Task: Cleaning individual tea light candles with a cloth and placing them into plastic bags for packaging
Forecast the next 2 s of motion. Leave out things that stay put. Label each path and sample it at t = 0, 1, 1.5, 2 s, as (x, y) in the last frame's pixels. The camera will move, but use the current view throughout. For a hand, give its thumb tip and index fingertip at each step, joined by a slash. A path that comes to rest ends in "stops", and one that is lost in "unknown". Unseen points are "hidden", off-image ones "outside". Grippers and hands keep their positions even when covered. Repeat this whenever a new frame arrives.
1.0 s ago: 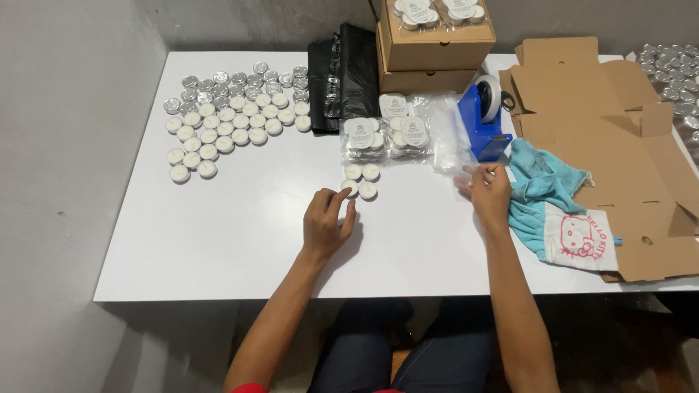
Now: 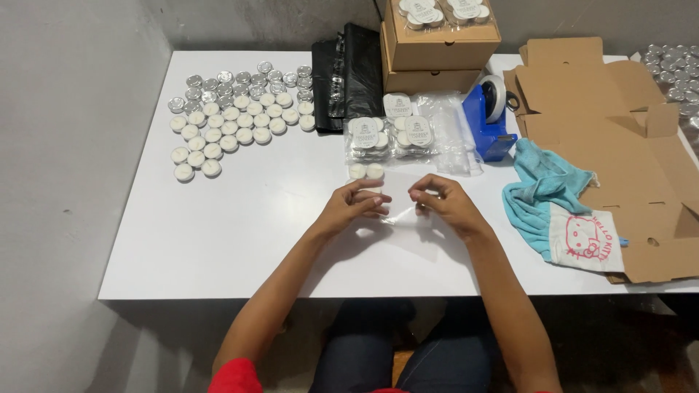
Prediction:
clear plastic bag: (398, 207) (326, 179) (360, 194) (366, 197)
white tea light candle: hidden (376, 188) (402, 182) (392, 191)
left hand: (382, 201)/(384, 183) (330, 168)/(332, 162) (349, 185)/(352, 178) (360, 192)/(365, 183)
right hand: (411, 194)/(412, 191) (369, 199)/(383, 188) (399, 193)/(403, 174) (393, 208)/(392, 179)

